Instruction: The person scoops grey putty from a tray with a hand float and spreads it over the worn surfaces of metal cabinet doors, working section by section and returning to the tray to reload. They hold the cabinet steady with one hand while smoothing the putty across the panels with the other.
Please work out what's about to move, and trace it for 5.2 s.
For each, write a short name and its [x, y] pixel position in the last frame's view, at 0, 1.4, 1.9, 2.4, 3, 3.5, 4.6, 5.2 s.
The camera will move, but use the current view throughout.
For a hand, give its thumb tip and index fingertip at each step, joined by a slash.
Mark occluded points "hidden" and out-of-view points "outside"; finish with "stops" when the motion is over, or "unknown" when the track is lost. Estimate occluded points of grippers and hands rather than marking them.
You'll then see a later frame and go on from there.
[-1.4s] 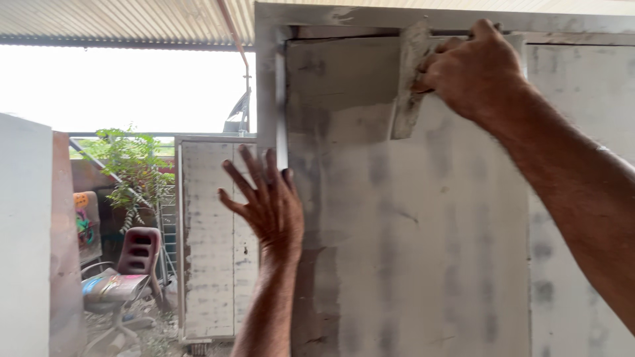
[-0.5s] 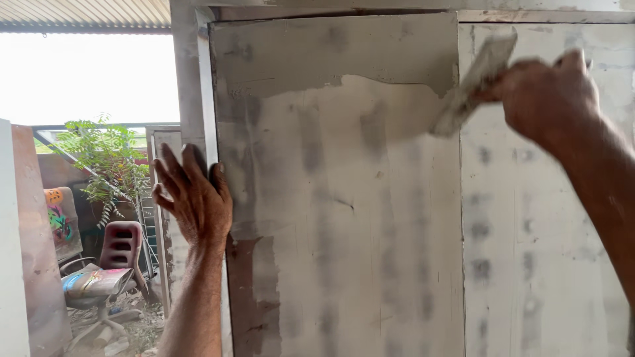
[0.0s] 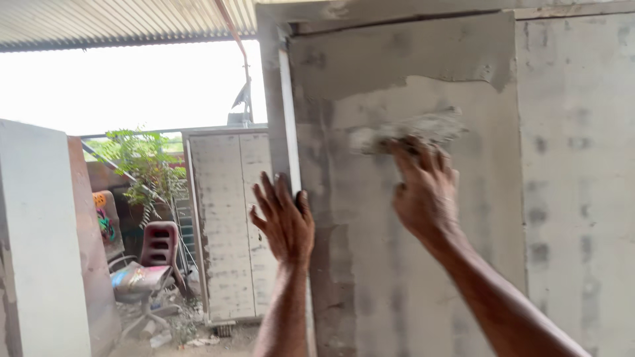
putty-covered metal hand float: [409, 134] [334, 127] [462, 109] [530, 93] [437, 140] [310, 107] [529, 86] [592, 202]
left hand: [302, 192]/[278, 176] [308, 191]/[284, 178] [296, 193]/[273, 178] [291, 195]/[266, 180] [302, 191]/[268, 182] [309, 193]/[278, 181] [296, 193]/[254, 187] [303, 231]/[274, 216]
right hand: [414, 187]/[396, 142] [360, 136]/[329, 146] [494, 116]/[443, 120] [543, 123]/[499, 103] [482, 151]/[437, 146] [329, 116]/[310, 125] [554, 83]/[511, 104] [552, 246]/[553, 205]

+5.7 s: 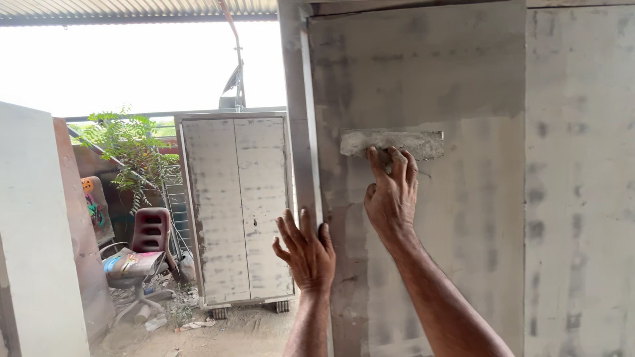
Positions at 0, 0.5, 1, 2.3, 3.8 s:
putty-covered metal hand float: [392, 146] [403, 191] [364, 175] [508, 148] [335, 160]
left hand: [324, 222]/[300, 205] [326, 221]/[303, 206] [327, 220]/[302, 207] [314, 228]/[284, 216] [327, 224]/[299, 214]
right hand: [376, 194]/[370, 154] [406, 224]/[377, 208] [402, 201]/[368, 196] [530, 164]/[483, 164] [372, 185]/[352, 185]

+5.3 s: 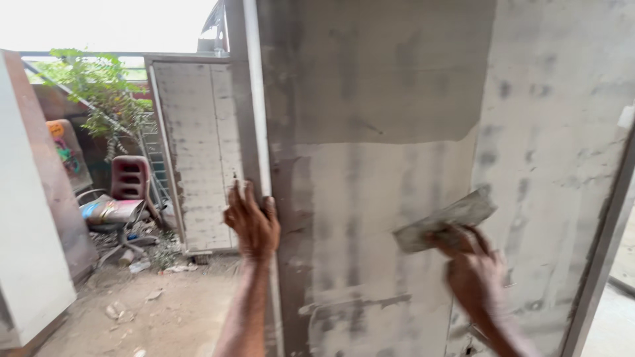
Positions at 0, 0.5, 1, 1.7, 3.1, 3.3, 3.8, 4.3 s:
putty-covered metal hand float: [444, 222] [340, 166] [349, 239] [390, 186] [357, 212] [307, 186] [359, 181] [476, 176]
left hand: [270, 197]/[245, 181] [275, 212]/[250, 192] [276, 217]/[254, 196] [271, 219]/[247, 205] [278, 220]/[253, 197] [282, 222]/[257, 195] [280, 223]/[252, 202] [272, 225]/[235, 203]
right hand: [458, 258]/[429, 233] [330, 210]/[320, 175] [345, 268]/[327, 242] [409, 216]/[379, 206] [381, 249]/[356, 233] [334, 220]/[315, 210] [387, 215]/[361, 207] [497, 203]/[473, 201]

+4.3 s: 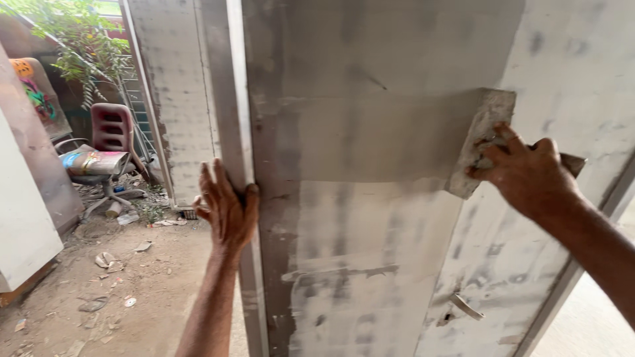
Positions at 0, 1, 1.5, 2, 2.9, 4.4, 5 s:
putty-covered metal hand float: [481, 143] [338, 198] [348, 259] [336, 216] [472, 211] [355, 208] [490, 209]
left hand: [254, 185]/[214, 160] [258, 201]/[230, 176] [266, 202]/[239, 177] [261, 203]/[231, 184] [249, 206]/[210, 188] [261, 231]/[237, 191] [261, 240]/[223, 193]
right hand: [500, 174]/[473, 171] [323, 236]/[320, 204] [342, 282]/[323, 260] [347, 250]/[323, 229] [486, 236]/[456, 231] [375, 244]/[355, 229] [504, 239]/[486, 229]

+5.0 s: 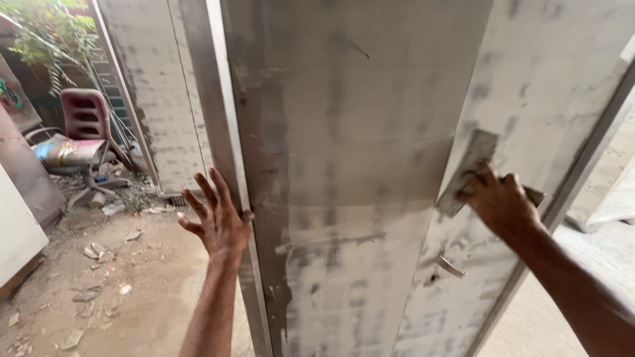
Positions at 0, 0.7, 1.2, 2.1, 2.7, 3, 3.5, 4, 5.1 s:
putty-covered metal hand float: [468, 173] [336, 250] [321, 243] [338, 233] [420, 226] [429, 228] [475, 274] [355, 281] [296, 228]
left hand: [252, 214]/[211, 169] [258, 231]/[223, 204] [262, 236]/[230, 208] [263, 232]/[231, 208] [250, 236]/[209, 215] [245, 243]/[204, 221] [247, 241]/[207, 219] [254, 237]/[217, 215] [257, 250]/[234, 211]
right hand: [481, 199]/[465, 191] [334, 284]/[323, 257] [307, 271]/[303, 246] [344, 265]/[326, 246] [430, 247]/[407, 243] [433, 251]/[415, 243] [468, 298]/[470, 278] [359, 296]/[358, 292] [320, 268]/[295, 249]

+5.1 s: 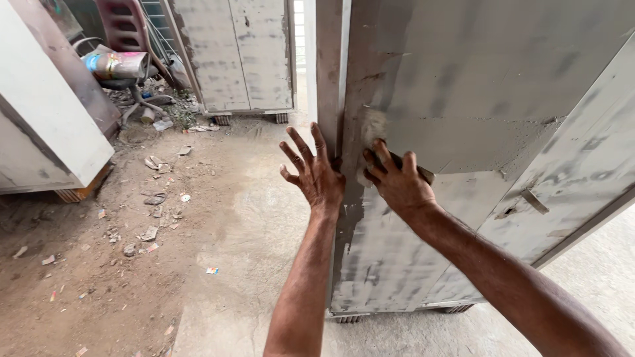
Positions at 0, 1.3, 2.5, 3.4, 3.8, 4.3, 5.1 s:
putty-covered metal hand float: [373, 147] [596, 161] [392, 205] [403, 199] [473, 195] [516, 201] [367, 194]
left hand: [331, 167]/[313, 124] [328, 166]/[294, 134] [337, 174]/[309, 149] [336, 172]/[284, 156] [326, 178]/[270, 163] [321, 180]/[270, 170] [335, 182]/[291, 154]
right hand: [396, 189]/[370, 168] [573, 198]/[561, 185] [372, 226]/[371, 206] [410, 223]/[392, 202] [471, 215]/[453, 202] [517, 221]/[495, 208] [374, 223]/[366, 209]

